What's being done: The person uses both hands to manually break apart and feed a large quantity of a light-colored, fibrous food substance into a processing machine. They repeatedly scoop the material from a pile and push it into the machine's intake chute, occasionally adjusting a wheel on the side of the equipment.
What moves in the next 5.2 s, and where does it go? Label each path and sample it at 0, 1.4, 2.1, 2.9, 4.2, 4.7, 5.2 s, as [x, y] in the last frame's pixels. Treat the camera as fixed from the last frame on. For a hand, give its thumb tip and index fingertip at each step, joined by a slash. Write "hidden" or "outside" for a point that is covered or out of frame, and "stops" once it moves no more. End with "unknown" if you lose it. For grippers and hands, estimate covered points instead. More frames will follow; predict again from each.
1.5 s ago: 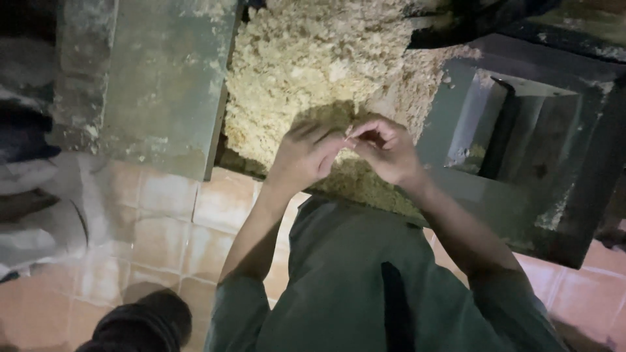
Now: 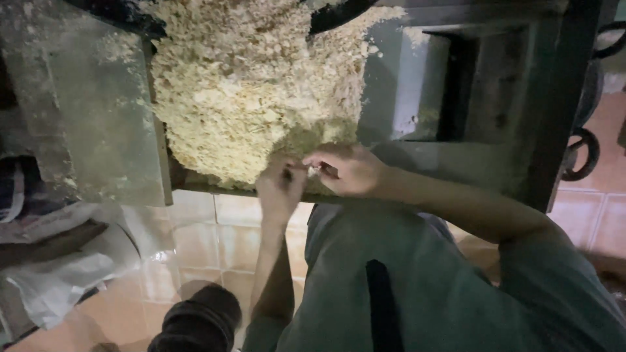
left hand: [298, 164]/[300, 165] [309, 174]/[306, 169] [307, 178]/[305, 173] [303, 173]/[301, 168] [327, 172]/[336, 167] [294, 171]/[290, 170] [280, 179]/[284, 168]
right hand: [320, 172]/[313, 166] [353, 135]/[349, 127] [351, 102]/[350, 95] [356, 106]/[350, 107] [365, 93]/[361, 82] [369, 103]/[363, 88] [376, 101]/[368, 96]

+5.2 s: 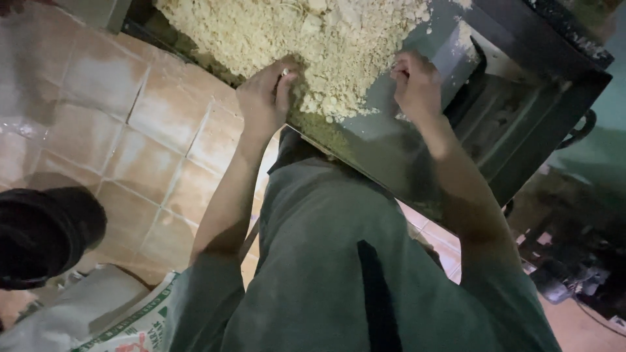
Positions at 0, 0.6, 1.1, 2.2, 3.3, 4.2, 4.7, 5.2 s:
pile of pale crumbly dough: [298, 44] [298, 44] [298, 44] [298, 44] [298, 44] [298, 44] outside outside
left hand: [290, 75]/[295, 70] [269, 133]/[270, 122] [234, 156]/[239, 142] [245, 206]/[248, 201] [61, 43]/[25, 27] outside outside outside
right hand: [399, 71]/[397, 61] [282, 120]/[294, 99] [238, 149]/[242, 128] [294, 193]/[302, 181] [363, 50]/[359, 46] [389, 3]/outside outside outside

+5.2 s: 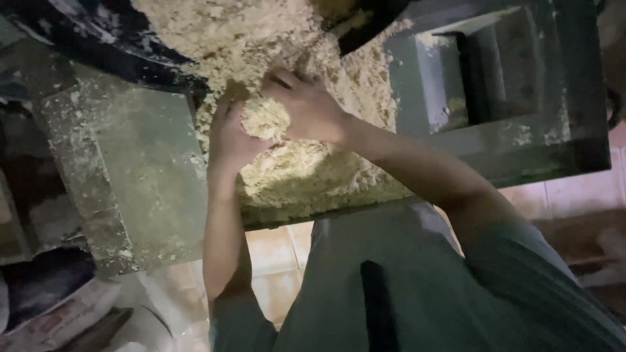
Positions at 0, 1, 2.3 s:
pile of pale crumbly dough: [293, 112] [307, 127] [298, 118]
left hand: [280, 137]/[254, 92] [231, 101]/[211, 82] [318, 114]/[293, 66]
right hand: [285, 127]/[264, 95] [287, 82]/[258, 49] [372, 91]/[369, 63]

